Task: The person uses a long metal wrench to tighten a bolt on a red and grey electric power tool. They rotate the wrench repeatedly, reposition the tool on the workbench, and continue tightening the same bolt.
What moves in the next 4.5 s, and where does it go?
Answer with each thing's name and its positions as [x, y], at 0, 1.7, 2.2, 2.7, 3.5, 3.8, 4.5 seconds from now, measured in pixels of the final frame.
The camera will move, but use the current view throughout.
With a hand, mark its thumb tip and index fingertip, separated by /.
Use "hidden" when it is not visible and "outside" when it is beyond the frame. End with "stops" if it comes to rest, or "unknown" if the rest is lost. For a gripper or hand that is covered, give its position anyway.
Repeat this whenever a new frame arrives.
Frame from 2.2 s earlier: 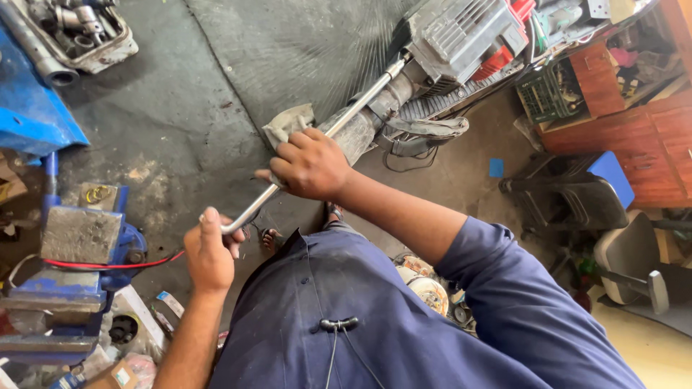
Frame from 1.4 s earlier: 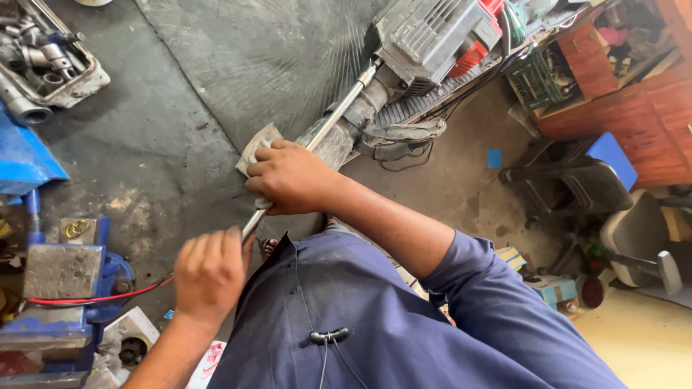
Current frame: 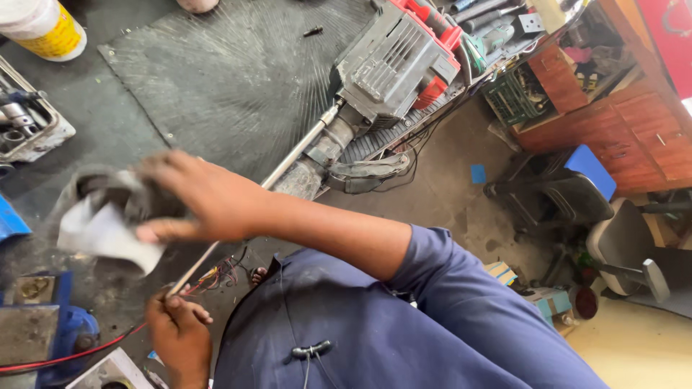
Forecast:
L-shaped metal wrench handle: [171, 294] hidden hidden hidden hidden hidden [218, 291]
grey cloth rag: [114, 216] [135, 235] stops
right hand: [164, 228]/[156, 177] [234, 238]/[236, 221] [237, 232]/[244, 221] [231, 233]/[246, 224] [237, 239]/[243, 228] [235, 238]/[246, 229] [234, 239]/[249, 229]

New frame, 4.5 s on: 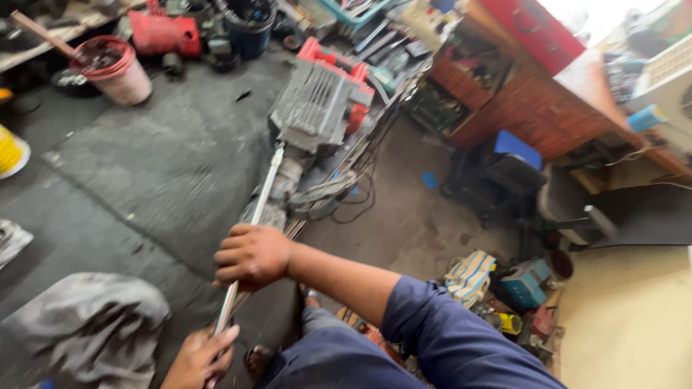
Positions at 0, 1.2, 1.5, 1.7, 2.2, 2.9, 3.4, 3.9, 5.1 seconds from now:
long metal socket extension bar: [259, 207] [259, 207] [261, 203] [262, 202] [301, 210] [304, 206] [305, 213] [304, 211] [298, 211]
L-shaped metal wrench handle: [216, 351] [199, 357] outside outside [310, 346] [315, 316] [318, 306] [316, 293] [349, 304]
dark metal bolt: hidden hidden hidden hidden hidden [295, 152] [295, 152] [295, 152] [313, 144]
left hand: [235, 325]/[225, 344] [206, 359]/[193, 369] outside [228, 381]/[219, 388] [336, 365]/[307, 335] [326, 303]/[314, 307] [322, 288]/[316, 290] [311, 286]/[303, 286] [348, 304]/[336, 303]
right hand: [221, 288]/[232, 274] [225, 270]/[213, 259] [224, 271]/[216, 261] [227, 274]/[219, 262] [305, 279]/[296, 274] [301, 281]/[305, 268] [301, 282]/[299, 274] [307, 276]/[298, 273] [315, 279]/[309, 269]

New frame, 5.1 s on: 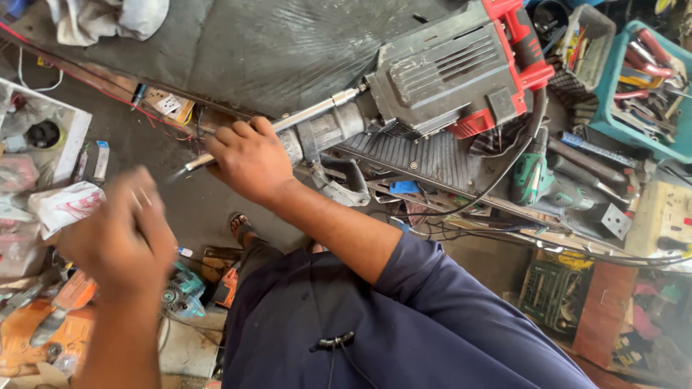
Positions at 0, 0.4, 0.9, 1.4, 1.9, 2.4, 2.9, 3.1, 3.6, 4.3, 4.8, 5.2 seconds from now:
long metal socket extension bar: [290, 121] [294, 136] [298, 132] [292, 132] stops
L-shaped metal wrench handle: [151, 194] [185, 166] [228, 237] [127, 150] [216, 200] [203, 197] [223, 240] [155, 222] [203, 197] [152, 148] [220, 233] [147, 149]
left hand: [149, 193]/[149, 178] [162, 87]/[188, 122] [283, 281]/[283, 281] [94, 105]/[70, 100] [238, 200]/[264, 209] [237, 209]/[212, 185] [267, 290]/[261, 268] [159, 204]/[160, 226] [226, 170]/[234, 185] [131, 114]/[142, 99] [254, 280]/[281, 275] [107, 162]/[124, 116]
right hand: [214, 166]/[219, 154] [230, 194]/[234, 180] [224, 192]/[227, 176] stops

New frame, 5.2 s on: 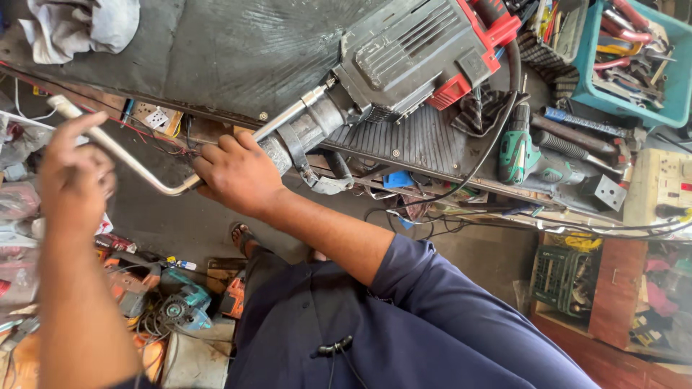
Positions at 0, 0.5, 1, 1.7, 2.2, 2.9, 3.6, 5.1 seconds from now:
L-shaped metal wrench handle: [121, 155] [204, 241] [156, 168] [122, 177] [208, 231] [180, 200] [120, 157] [172, 243]
left hand: [78, 167]/[98, 125] [243, 280]/[269, 269] [105, 162]/[144, 133] [13, 228]/[87, 170] [199, 270]/[252, 246] [155, 180]/[204, 173] [24, 175]/[110, 128] [111, 315]/[188, 282]

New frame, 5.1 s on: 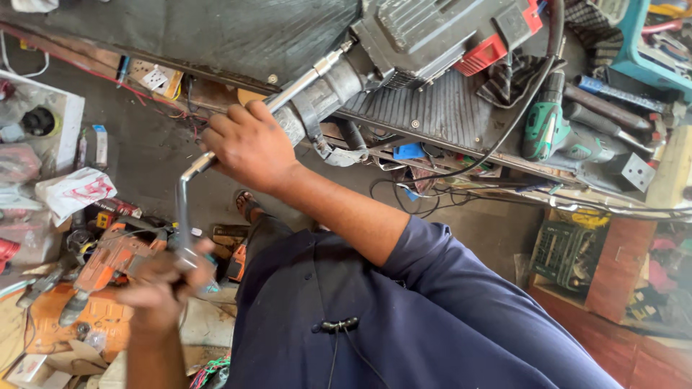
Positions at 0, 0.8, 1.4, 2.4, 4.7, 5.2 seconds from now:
red and grey demolition hammer: [404, 30] [404, 30] [404, 30] [404, 30] [398, 76] [413, 91]
long metal socket extension bar: [282, 98] [281, 97] [292, 91] [171, 47] outside outside
L-shaped metal wrench handle: [183, 216] [192, 184] [203, 167] [76, 90] hidden [145, 12]
dark metal bolt: [347, 45] [343, 44] [347, 44] [381, 71] [529, 33] [531, 33]
left hand: [125, 288]/[200, 255] [221, 233]/[257, 226] [237, 157]/[222, 132] [99, 74]/[92, 64] unknown
right hand: [209, 156]/[218, 146] [206, 149]/[220, 144] [252, 154]/[236, 129] [357, 62]/[363, 43] [532, 34]/[535, 26] [533, 37]/[537, 27]

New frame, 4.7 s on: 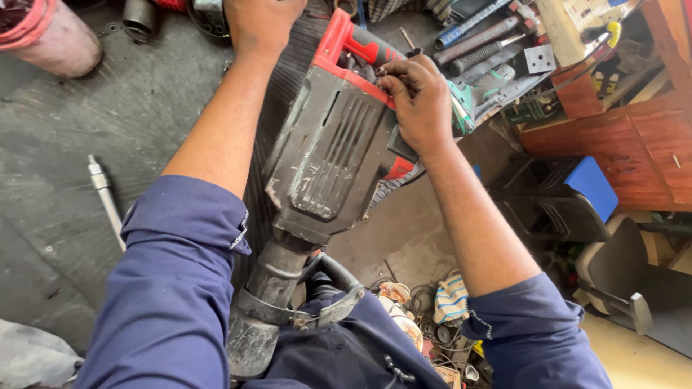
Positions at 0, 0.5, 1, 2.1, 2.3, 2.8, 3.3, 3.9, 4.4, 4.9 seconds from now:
red and grey demolition hammer: [319, 178] [338, 171] [340, 171] [315, 186] [315, 186] [315, 186] [315, 186] [325, 183] [322, 180] [323, 188]
dark blue grease tub: hidden [48, 85] outside outside outside hidden hidden hidden hidden hidden
dark metal bolt: [236, 72] [236, 72] [236, 72] [185, 274] [167, 289] [112, 267] [55, 246] stops
dark metal bolt: [384, 73] [385, 70] [388, 70] [349, 151] [182, 297] [94, 273] [6, 249] stops
right hand: [390, 79]/[387, 73] [390, 74]/[386, 67] [393, 75]/[389, 68] [325, 137]/[308, 127] [191, 284]/[154, 274] [379, 163]/[400, 128] [455, 128]/[471, 102] [435, 76]/[410, 64] [425, 107]/[419, 81] [444, 150]/[426, 129]

